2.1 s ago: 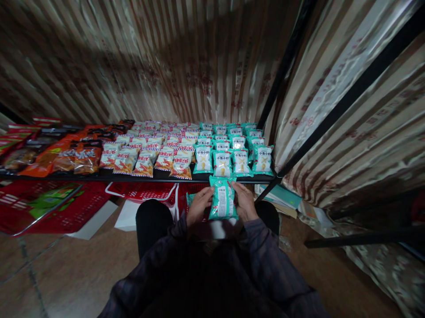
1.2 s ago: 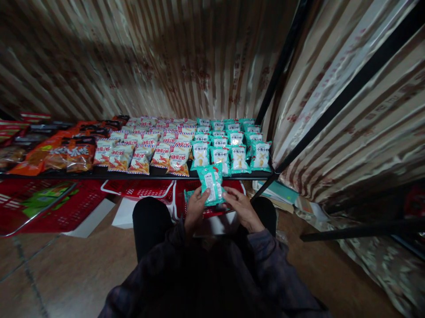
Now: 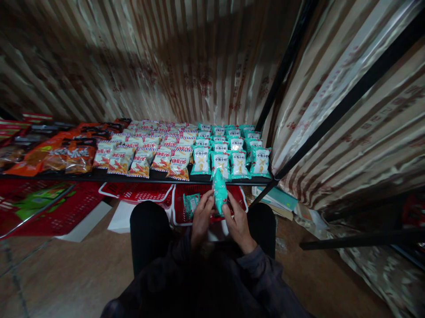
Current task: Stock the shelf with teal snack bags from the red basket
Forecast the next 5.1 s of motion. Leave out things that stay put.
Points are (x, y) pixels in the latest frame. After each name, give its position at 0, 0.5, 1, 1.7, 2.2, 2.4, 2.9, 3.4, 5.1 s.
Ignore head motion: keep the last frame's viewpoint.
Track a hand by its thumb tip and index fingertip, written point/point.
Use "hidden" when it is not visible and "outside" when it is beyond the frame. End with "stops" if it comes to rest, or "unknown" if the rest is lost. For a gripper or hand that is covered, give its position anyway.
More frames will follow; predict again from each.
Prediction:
teal snack bag: (219, 192) (219, 196) (219, 202) (215, 204) (221, 204) (224, 203) (224, 202) (212, 196) (237, 189)
left hand: (214, 196)/(216, 191) (219, 205)/(220, 196) (209, 186)/(211, 189) (212, 186)/(210, 186) (216, 194)/(216, 193) (217, 206)/(216, 200) (214, 211)/(214, 203) (206, 205)/(203, 198) (234, 199)/(232, 191)
right hand: (223, 205)/(224, 192) (222, 206)/(221, 197) (226, 210)/(223, 201) (230, 201)/(226, 196) (232, 191)/(232, 192) (234, 189)/(234, 190) (235, 186)/(234, 188) (222, 202)/(221, 198) (241, 196)/(242, 189)

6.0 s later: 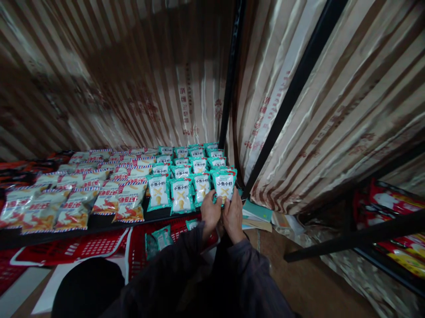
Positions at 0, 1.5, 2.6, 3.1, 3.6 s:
left hand: (219, 197)/(217, 189) (229, 193)/(222, 184) (226, 186)/(219, 177) (223, 174)/(213, 168) (222, 166)/(216, 163)
right hand: (228, 199)/(233, 186) (228, 194)/(236, 181) (223, 185)/(237, 176) (222, 182)/(236, 174) (220, 181)/(235, 173)

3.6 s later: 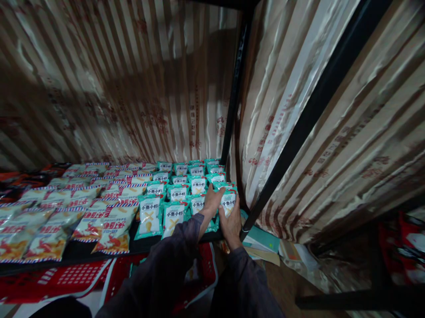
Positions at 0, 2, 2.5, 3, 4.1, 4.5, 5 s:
teal snack bag: (228, 204) (226, 208) (227, 210) (228, 212) (224, 209) (224, 214) (223, 215)
left hand: (224, 188)/(217, 183) (221, 197)/(212, 188) (222, 199)/(212, 186) (222, 200)/(214, 188) (223, 198)/(214, 188) (223, 195)/(217, 188) (220, 190)/(214, 184)
right hand: (221, 206)/(237, 195) (223, 210)/(238, 199) (220, 218)/(235, 205) (223, 221)/(223, 203) (231, 195)/(233, 187) (231, 191)/(232, 185) (233, 181)/(232, 179)

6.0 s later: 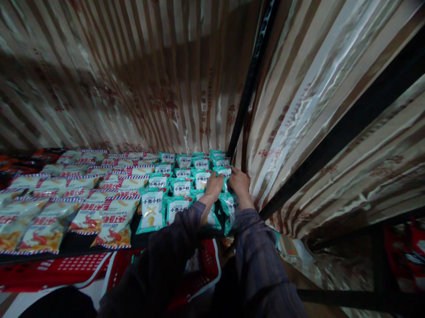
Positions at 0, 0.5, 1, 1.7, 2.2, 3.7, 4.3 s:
teal snack bag: (207, 212) (207, 212) (207, 212) (207, 212) (203, 211) (201, 204) (202, 201)
left hand: (221, 175)/(220, 173) (219, 173)/(218, 171) (218, 161)/(220, 159) (218, 164)/(221, 165) (207, 205)/(209, 193) (207, 211)/(201, 198) (207, 209)/(202, 197)
right hand: (233, 175)/(230, 170) (233, 174)/(229, 168) (231, 164)/(228, 161) (230, 162)/(228, 157) (215, 199)/(212, 188) (208, 209)/(211, 194) (207, 207)/(211, 193)

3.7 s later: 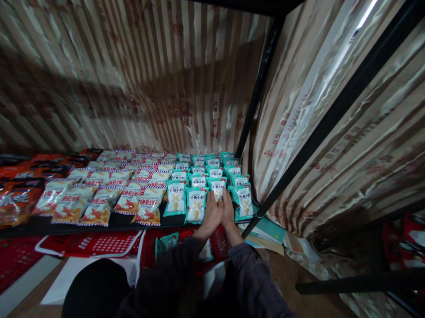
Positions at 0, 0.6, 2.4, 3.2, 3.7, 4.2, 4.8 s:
left hand: (220, 200)/(214, 190) (220, 199)/(215, 190) (226, 200)/(222, 194) (229, 202)/(226, 194) (221, 204)/(216, 192) (223, 205)/(220, 193) (201, 212)/(200, 201)
right hand: (220, 200)/(223, 188) (220, 198)/(222, 187) (210, 202)/(208, 189) unknown

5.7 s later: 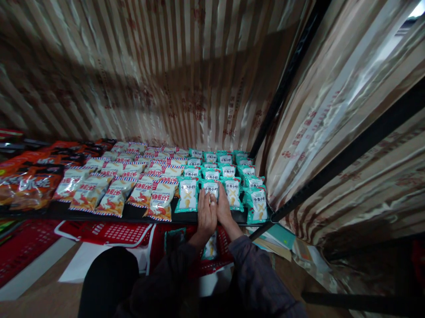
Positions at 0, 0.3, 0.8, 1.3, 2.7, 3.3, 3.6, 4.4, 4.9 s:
teal snack bag: (188, 195) (188, 195) (188, 195) (188, 195) (188, 195) (188, 195) (188, 193) (188, 192) (190, 187)
left hand: (212, 203)/(209, 192) (213, 203)/(211, 192) (212, 204)/(209, 191) (216, 202)/(214, 191) (217, 198)/(215, 184) (212, 198)/(211, 186) (194, 198)/(192, 186) (190, 202)/(189, 189) (194, 186)/(192, 175)
right hand: (213, 194)/(218, 181) (213, 194)/(218, 181) (220, 199)/(221, 188) (225, 199)/(232, 188) (226, 197)/(231, 185) (220, 201)/(221, 186) (201, 203)/(201, 188) (198, 198)/(198, 185) (199, 183)/(197, 172)

